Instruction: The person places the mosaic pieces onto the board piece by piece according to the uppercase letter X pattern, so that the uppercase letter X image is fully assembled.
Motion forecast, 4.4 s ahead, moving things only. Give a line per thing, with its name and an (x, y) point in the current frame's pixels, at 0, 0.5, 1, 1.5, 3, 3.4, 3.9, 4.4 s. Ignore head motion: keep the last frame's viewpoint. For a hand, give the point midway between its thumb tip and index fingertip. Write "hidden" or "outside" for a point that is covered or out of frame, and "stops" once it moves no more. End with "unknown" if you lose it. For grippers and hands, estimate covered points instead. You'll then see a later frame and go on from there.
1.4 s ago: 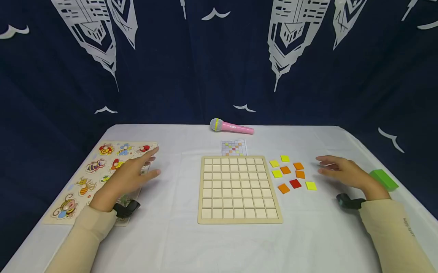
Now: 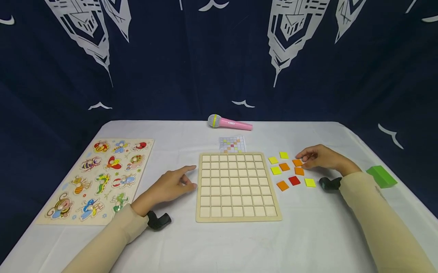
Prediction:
orange square tile: (298, 162) (297, 161) (292, 156) (280, 154) (235, 154) (228, 155) (221, 157) (215, 163)
right hand: (304, 163) (303, 162) (297, 158) (287, 154) (243, 155) (236, 156) (228, 158) (222, 164)

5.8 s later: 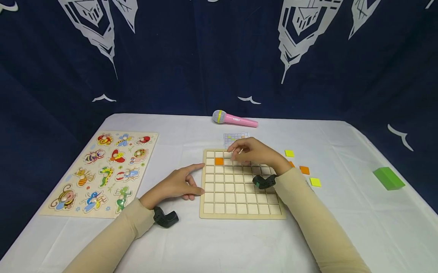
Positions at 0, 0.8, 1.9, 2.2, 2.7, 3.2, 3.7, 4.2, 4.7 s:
yellow square tile: (289, 153) (289, 153) (289, 153) (289, 153) (290, 153) (289, 152) (281, 151) (269, 152) (261, 157)
right hand: (236, 156) (279, 142) (299, 150) (298, 153) (298, 155) (296, 154) (288, 152) (276, 153) (268, 158)

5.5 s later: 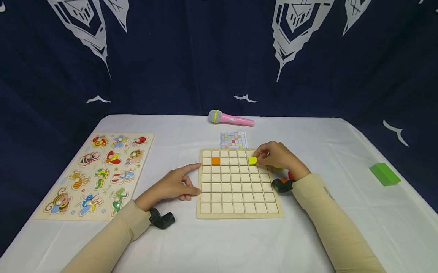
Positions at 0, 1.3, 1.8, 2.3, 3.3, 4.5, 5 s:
orange square tile: (286, 163) (286, 163) (286, 163) (286, 163) (286, 161) (262, 160) (249, 160)
right hand: (260, 161) (266, 153) (284, 156) (294, 161) (294, 163) (269, 161) (256, 162)

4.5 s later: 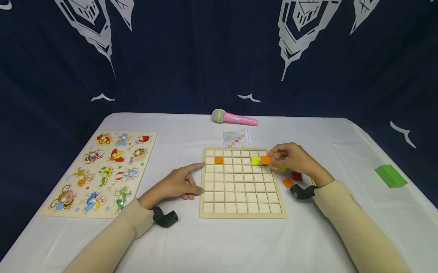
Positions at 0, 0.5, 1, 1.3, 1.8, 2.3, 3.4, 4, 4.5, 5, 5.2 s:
orange square tile: (266, 160) (253, 160) (243, 162) (237, 165) (231, 167) stops
right hand: (272, 162) (259, 162) (250, 164) (245, 166) (239, 169) (236, 170) (252, 165) (279, 159) (287, 163) (289, 168) (288, 168)

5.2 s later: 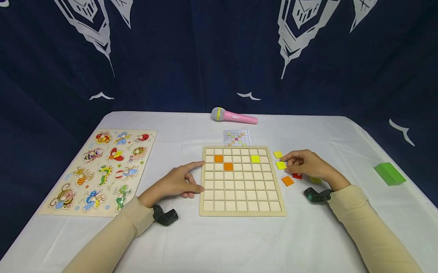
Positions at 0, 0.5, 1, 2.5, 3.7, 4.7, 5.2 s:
yellow square tile: (281, 165) (281, 165) (278, 162) (250, 166) (247, 166) stops
right hand: (288, 166) (289, 167) (286, 164) (257, 166) (260, 159) (298, 163) (301, 171)

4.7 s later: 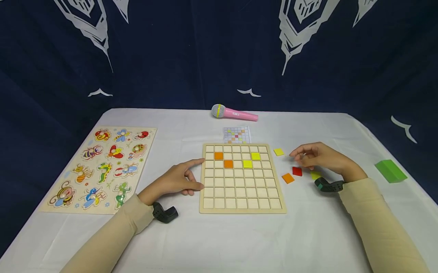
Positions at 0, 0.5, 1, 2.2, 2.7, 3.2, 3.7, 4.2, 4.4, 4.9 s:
red square tile: (297, 171) (297, 171) (296, 171) (287, 155) (276, 159) (264, 164) (251, 168) (244, 171) (242, 172) (238, 172)
right hand: (299, 161) (302, 169) (301, 171) (296, 158) (285, 161) (271, 165) (260, 169) (252, 172) (250, 173) (247, 174)

